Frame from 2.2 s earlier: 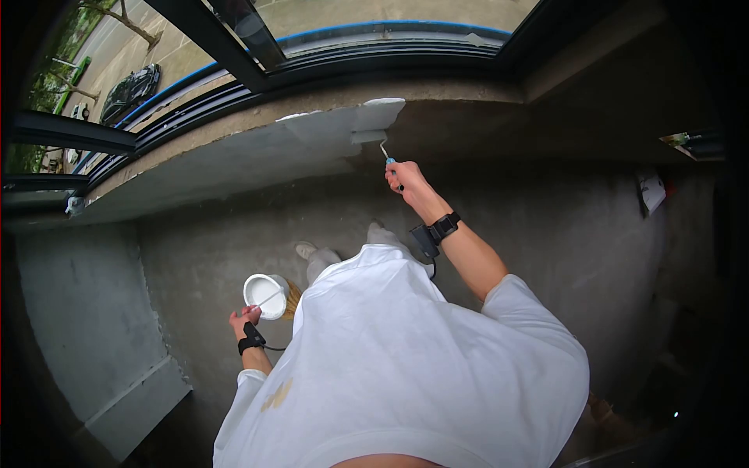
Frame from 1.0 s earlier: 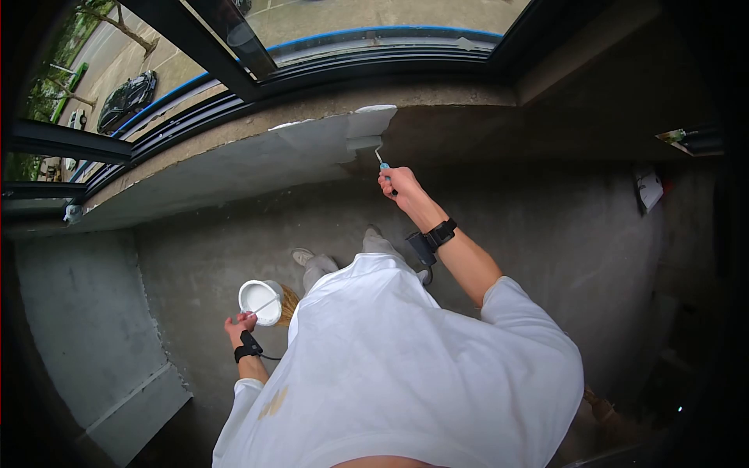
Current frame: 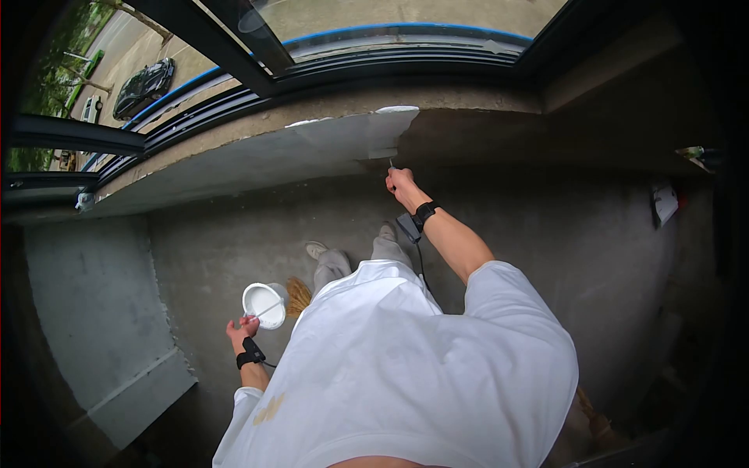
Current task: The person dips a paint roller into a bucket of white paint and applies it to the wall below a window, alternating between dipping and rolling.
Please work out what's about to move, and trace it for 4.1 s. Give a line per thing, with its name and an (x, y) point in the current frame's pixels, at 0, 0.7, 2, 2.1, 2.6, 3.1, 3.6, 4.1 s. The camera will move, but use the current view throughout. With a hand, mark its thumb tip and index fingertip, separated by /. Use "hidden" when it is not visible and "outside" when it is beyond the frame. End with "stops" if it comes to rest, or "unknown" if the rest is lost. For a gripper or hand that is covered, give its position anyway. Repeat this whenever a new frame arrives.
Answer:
small paint roller with blue handle: (390, 159) (416, 146) (438, 147) (437, 151) (449, 142) (441, 151) (464, 142) (447, 137)
white paint bucket: (264, 304) (267, 294) (267, 287) (268, 285) (265, 272) (269, 266) (273, 263) (276, 263)
left hand: (231, 321)/(239, 324) (232, 312)/(240, 315) (231, 300)/(240, 303) (230, 296)/(239, 300) (226, 284)/(235, 288) (228, 275)/(236, 280) (231, 268)/(240, 275) (235, 268)/(243, 275)
right hand: (389, 170)/(389, 175) (426, 184)/(425, 190) (450, 184)/(447, 189) (446, 181)/(445, 186) (468, 186)/(462, 188) (450, 176)/(449, 181) (475, 185)/(475, 193) (472, 196)/(468, 199)

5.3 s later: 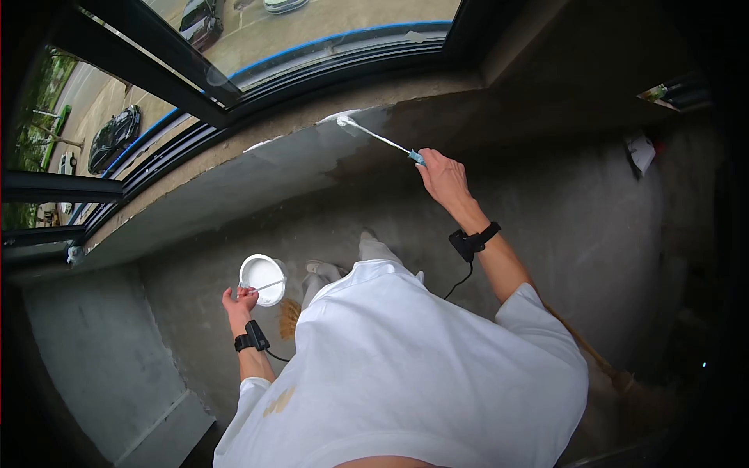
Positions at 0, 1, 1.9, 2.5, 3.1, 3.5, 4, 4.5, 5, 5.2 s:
small paint roller with blue handle: (373, 135) (425, 125) (413, 125) (418, 124) (453, 138) (468, 133) (471, 127) (472, 126) (491, 125) (471, 128)
white paint bucket: (262, 280) (292, 274) (322, 253) (319, 258) (322, 253) (330, 254) (331, 258) (333, 255) (336, 251) (337, 250)
left hand: (228, 289)/(236, 293) (255, 279)/(264, 285) (292, 252)/(299, 259) (288, 258)/(295, 264) (293, 251)/(299, 259) (301, 252)/(306, 260) (302, 255)/(308, 263) (304, 253)/(309, 262) (307, 248)/(311, 257) (308, 247)/(313, 255)
right hand: (421, 165)/(427, 157) (466, 154)/(474, 152) (457, 151)/(466, 149) (464, 144)/(472, 139) (483, 177)/(487, 182) (490, 174)/(498, 173) (500, 165)/(506, 164) (499, 160)/(505, 163) (515, 161)/(521, 165) (500, 161)/(506, 163)

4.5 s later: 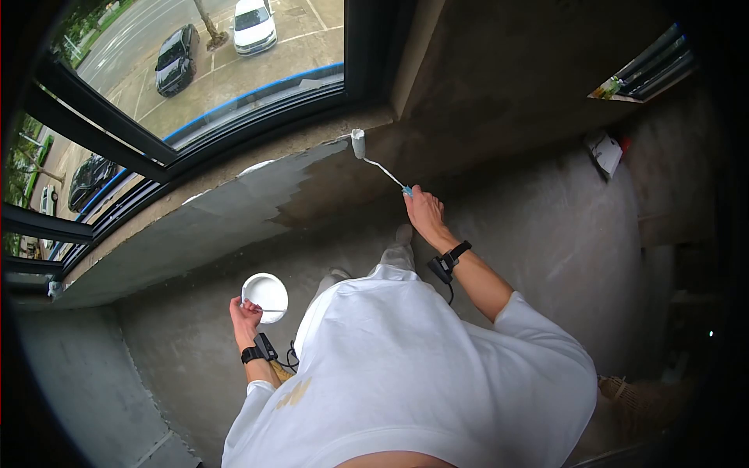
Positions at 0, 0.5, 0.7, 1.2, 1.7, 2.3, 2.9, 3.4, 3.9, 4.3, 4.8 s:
small paint roller with blue handle: (377, 165) (397, 161) (376, 167) (371, 169) (363, 170) (382, 165) (370, 174) (371, 167) (390, 172) (392, 172) (394, 159)
white paint bucket: (264, 297) (267, 293) (267, 293) (273, 293) (275, 293) (278, 295) (278, 297) (281, 299) (290, 292) (298, 280) (297, 284)
left hand: (238, 296)/(243, 304) (240, 291)/(244, 300) (241, 290)/(245, 298) (246, 289)/(250, 296) (250, 288)/(253, 296) (252, 291)/(255, 299) (253, 294)/(257, 301) (257, 297)/(261, 303) (264, 292)/(269, 299) (271, 285)/(275, 291) (270, 285)/(275, 291)
right hand: (407, 195)/(416, 196) (425, 193)/(433, 196) (407, 196)/(416, 197) (407, 196)/(415, 197) (401, 196)/(411, 195) (419, 191)/(427, 191) (408, 194)/(418, 196) (415, 163)/(431, 170) (432, 164)/(447, 171) (432, 160)/(448, 165) (434, 157)/(449, 163)

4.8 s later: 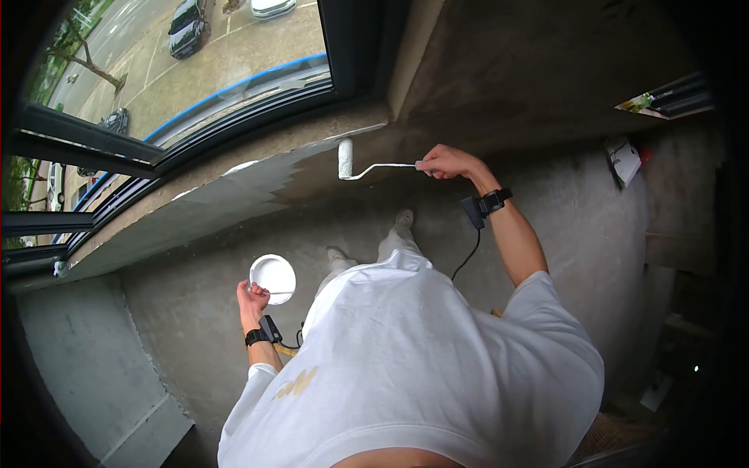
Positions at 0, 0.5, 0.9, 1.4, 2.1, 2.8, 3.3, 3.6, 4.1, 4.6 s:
small paint roller with blue handle: (373, 166) (366, 170) (373, 175) (384, 159) (352, 171) (390, 192) (284, 268) (275, 269) (277, 268) (278, 263)
white paint bucket: (273, 280) (264, 289) (260, 293) (263, 294) (261, 289) (263, 280) (261, 265) (261, 269) (260, 267) (259, 262)
left hand: (246, 281)/(251, 287) (238, 290)/(244, 296) (236, 294)/(240, 301) (239, 293)/(243, 300) (236, 288)/(240, 296) (240, 273)/(243, 281) (244, 258)/(247, 265) (244, 259)/(248, 265) (238, 257)/(245, 263) (231, 250)/(242, 256)
right hand: (417, 167)/(433, 175) (410, 170)/(427, 179) (420, 182)/(427, 180) (421, 185)/(429, 183) (391, 195)/(399, 193) (427, 219)/(433, 217) (308, 260)/(319, 256) (296, 265)/(307, 261) (315, 271)/(320, 267) (318, 272)/(324, 268)

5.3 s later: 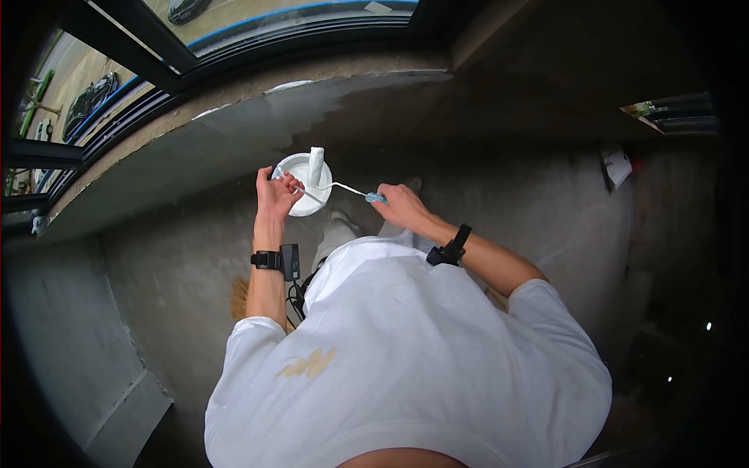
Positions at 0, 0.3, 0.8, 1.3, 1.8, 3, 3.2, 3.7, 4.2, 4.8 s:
small paint roller with blue handle: (335, 184) (344, 172) (369, 132) (367, 114) (380, 110) (404, 78) (409, 71) (380, 88) (393, 95) (355, 95)
white paint bucket: (302, 184) (305, 173) (311, 173) (299, 197) (280, 231) (275, 250) (275, 250) (276, 252) (277, 255) (274, 248)
left hand: (272, 168)/(283, 176) (274, 157)/(286, 165) (275, 160)/(288, 167) (255, 201)/(271, 204) (234, 252)/(250, 248) (236, 275)/(249, 272) (238, 274)/(250, 271) (240, 277)/(252, 272) (241, 279)/(253, 275) (237, 273)/(250, 269)
right hand: (376, 201)/(384, 200) (387, 195)/(393, 194) (412, 158)/(418, 151) (402, 137)/(408, 131) (413, 126)/(417, 126) (440, 80)/(441, 82) (441, 66)/(442, 68) (402, 88)/(402, 89) (428, 107)/(432, 105) (389, 110)/(393, 109)

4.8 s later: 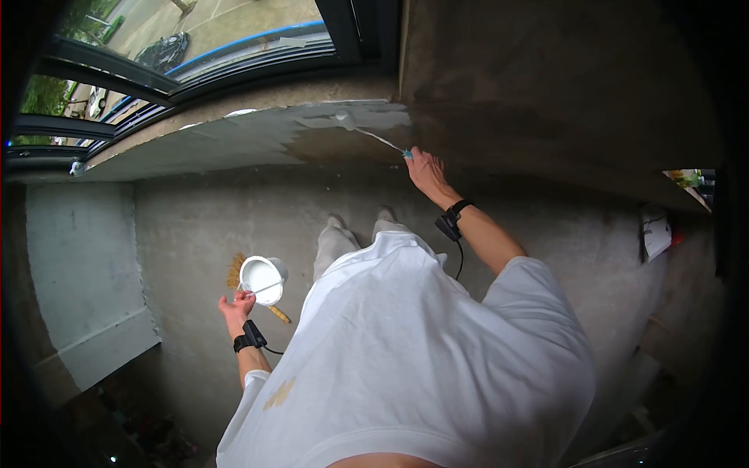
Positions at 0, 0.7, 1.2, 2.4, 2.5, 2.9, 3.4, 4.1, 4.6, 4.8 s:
small paint roller with blue handle: (369, 133) (324, 141) (392, 145) (453, 138) (450, 137) (398, 136) (333, 131) (334, 113) (312, 121) (310, 127)
white paint bucket: (263, 280) (250, 283) (251, 276) (262, 272) (262, 271) (261, 274) (269, 288) (271, 291) (278, 287) (281, 291)
left hand: (223, 297)/(234, 297) (219, 292)/(228, 294) (224, 279)/(230, 285) (241, 273)/(244, 278) (240, 271)/(243, 276) (238, 277)/(243, 282) (248, 292)/(252, 298) (253, 298)/(257, 303) (261, 296)/(265, 301) (264, 300)/(268, 306)
right hand: (408, 159)/(415, 156) (363, 165)/(373, 164) (427, 184)/(437, 186) (476, 177)/(482, 181) (474, 176)/(481, 179) (430, 163)/(440, 164) (366, 146)/(376, 147) (372, 119)/(381, 117) (333, 120)/(336, 118) (327, 128)/(331, 127)

